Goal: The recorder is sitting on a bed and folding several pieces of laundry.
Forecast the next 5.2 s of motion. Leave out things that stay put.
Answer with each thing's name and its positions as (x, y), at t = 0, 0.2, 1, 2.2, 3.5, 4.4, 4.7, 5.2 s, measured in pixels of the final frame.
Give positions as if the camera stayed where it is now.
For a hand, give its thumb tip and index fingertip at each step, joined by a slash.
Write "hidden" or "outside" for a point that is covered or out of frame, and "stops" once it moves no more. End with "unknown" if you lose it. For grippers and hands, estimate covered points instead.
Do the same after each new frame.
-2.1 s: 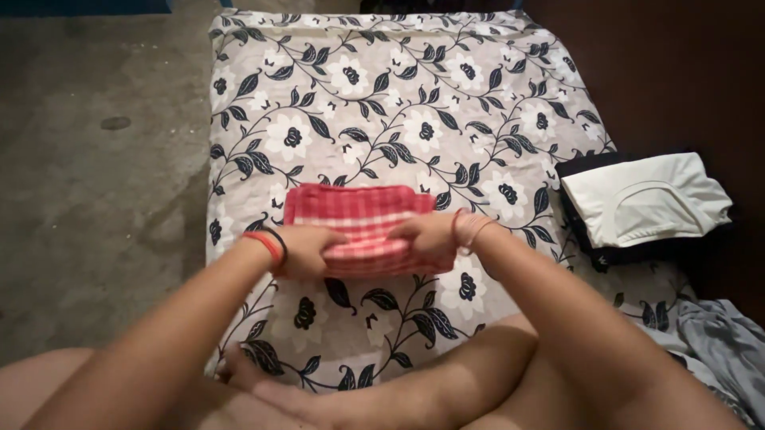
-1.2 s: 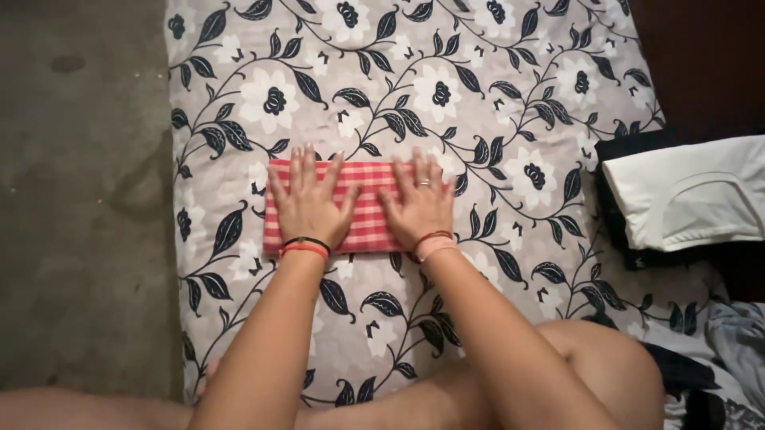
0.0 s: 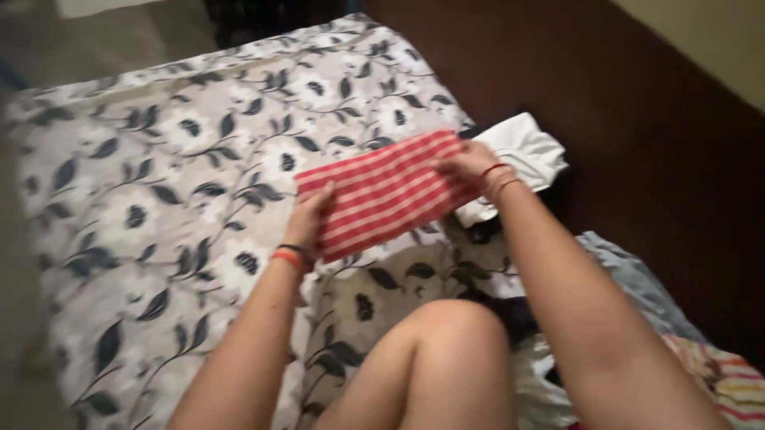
red checkered cloth: (385, 195) (470, 162) (521, 127) (522, 125) (521, 126) (515, 132) (510, 153) (510, 153)
dark grey garment: (508, 314) (508, 314) (508, 314) (508, 314) (508, 314) (508, 314) (508, 314) (538, 314)
left hand: (331, 188)/(336, 191) (422, 172)/(403, 157) (518, 147)/(507, 117) (516, 157)/(491, 124) (515, 158)/(490, 123) (516, 181)/(486, 132) (505, 242)/(508, 209) (530, 289)/(522, 274)
right hand: (433, 163)/(441, 158) (515, 134)/(538, 110) (503, 133)/(521, 98) (497, 134)/(538, 102) (496, 132)/(538, 101) (501, 173)/(523, 139) (518, 266)/(520, 244) (526, 276)/(517, 265)

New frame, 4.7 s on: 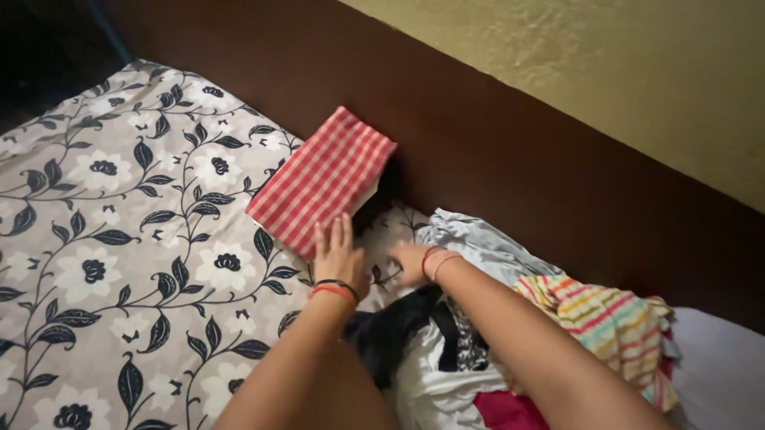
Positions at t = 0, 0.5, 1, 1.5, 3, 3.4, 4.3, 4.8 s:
dark grey garment: (388, 328) (409, 333) (402, 325) (401, 315) outside outside outside (78, 423)
crumpled white garment: (433, 382) (433, 382) (433, 382) (433, 382) (433, 382) (312, 323) (365, 298) (365, 298)
left hand: (364, 270)/(356, 236) (403, 305)/(395, 289) (394, 289)/(381, 280) (382, 276)/(376, 269) outside (241, 362)/(240, 342) (211, 347)/(217, 330) outside
right hand: (391, 282)/(388, 256) (403, 287)/(394, 278) (416, 301)/(402, 278) (414, 286)/(408, 265) (156, 390)/(131, 335) (273, 366)/(226, 314) (244, 309)/(227, 305) (135, 416)/(97, 416)

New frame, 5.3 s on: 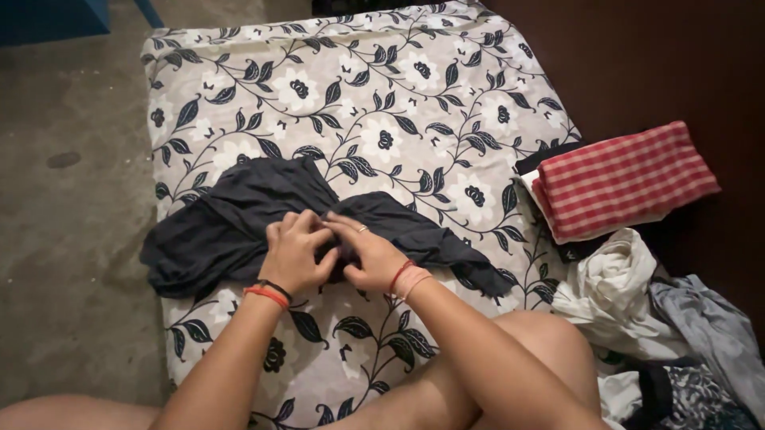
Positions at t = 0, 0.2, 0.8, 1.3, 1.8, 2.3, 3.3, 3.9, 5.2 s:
dark grey garment: (299, 221) (302, 218) (302, 225) (289, 222) (291, 218) (285, 217) stops
left hand: (336, 252)/(331, 241) (333, 249)/(329, 240) (301, 215)/(295, 216) (347, 245)/(340, 231) (325, 236)/(315, 207) (338, 237)/(327, 232) (339, 240)/(329, 228) (342, 234)/(342, 226) (341, 237)/(333, 229)
right hand: (347, 264)/(328, 218) (353, 257)/(348, 238) (354, 237)/(362, 222) (365, 241)/(358, 232) (365, 232)/(366, 218) (356, 240)/(354, 226) (343, 232)/(342, 224) (350, 232)/(355, 224) (345, 248)/(353, 233)

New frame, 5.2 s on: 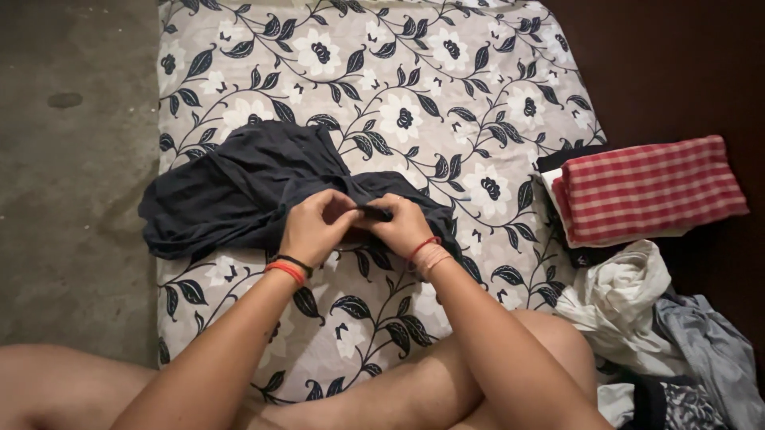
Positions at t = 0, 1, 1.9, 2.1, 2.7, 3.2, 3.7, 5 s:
dark grey garment: (293, 189) (291, 190) (292, 184) (299, 201) (311, 201) (293, 202) (297, 195) (289, 194)
left hand: (358, 215)/(350, 205) (341, 212)/(342, 198) (348, 199)/(339, 196) (338, 192)/(333, 186) (316, 219)/(319, 214) (330, 228)/(325, 219) (333, 219)/(335, 212) (350, 219)/(341, 200)
right hand: (358, 226)/(367, 211) (361, 208)/(362, 206) (419, 165)/(416, 162) (385, 185)/(383, 178) (342, 258)/(335, 248) (346, 253)/(336, 242) (354, 228)/(350, 220) (365, 220)/(360, 212)

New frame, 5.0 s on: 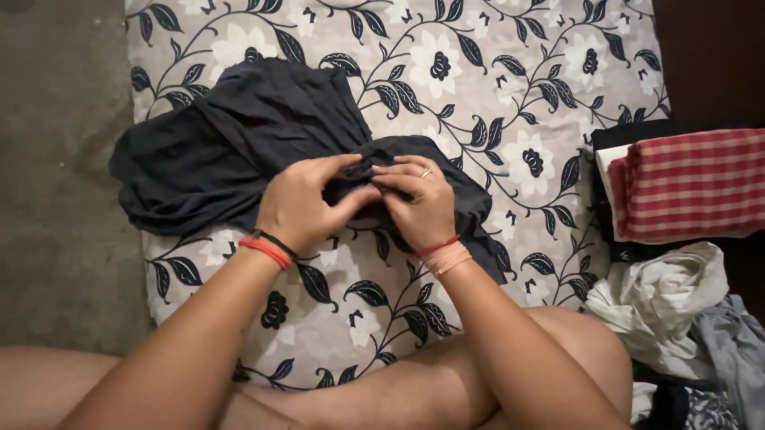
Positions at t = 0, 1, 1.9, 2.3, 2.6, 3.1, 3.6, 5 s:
dark grey garment: (293, 152) (296, 151) (298, 146) (299, 144) (301, 142) (303, 143) (302, 145) (332, 159)
left hand: (366, 189)/(355, 164) (350, 185)/(345, 180) (343, 178)/(341, 172) (347, 183)/(339, 173) (354, 191)/(345, 176) (337, 175)/(333, 170) (346, 188)/(351, 185) (310, 178)/(323, 169)
right hand: (381, 188)/(377, 179) (382, 190)/(377, 181) (370, 205)/(363, 197) (378, 191)/(377, 183) (380, 191)/(374, 181) (382, 190)/(376, 181) (376, 199)/(364, 191) (415, 199)/(406, 193)

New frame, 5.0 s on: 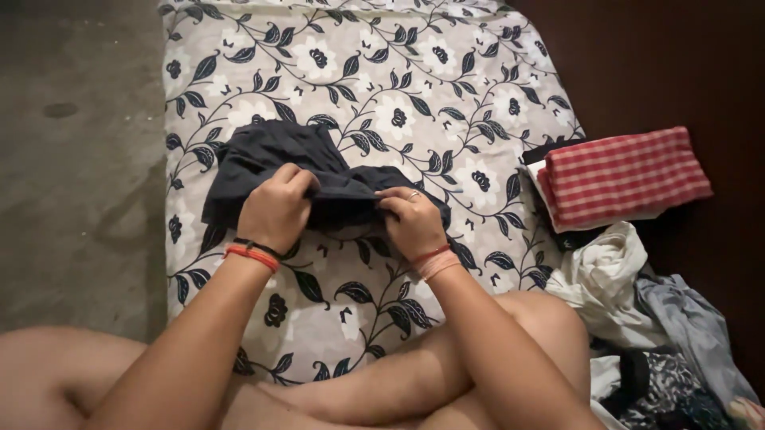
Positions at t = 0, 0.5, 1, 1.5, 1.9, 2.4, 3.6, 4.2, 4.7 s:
dark grey garment: (320, 182) (320, 174) (327, 171) (331, 172) (331, 175) (330, 175) (336, 176) stops
left hand: (304, 196)/(314, 188) (325, 190)/(328, 183) (340, 191)/(341, 179) (345, 198)/(348, 186) (338, 193)/(335, 170) (340, 187)/(339, 179) (337, 201)/(343, 203) (338, 218)/(346, 217) (341, 219)/(349, 216)
right hand: (389, 210)/(381, 205) (360, 223)/(358, 217) (363, 208)/(363, 200) (353, 211)/(358, 205) (353, 207)/(355, 199) (357, 202)/(356, 194) (354, 210)/(357, 205) (367, 226)/(373, 216) (370, 225)/(375, 215)

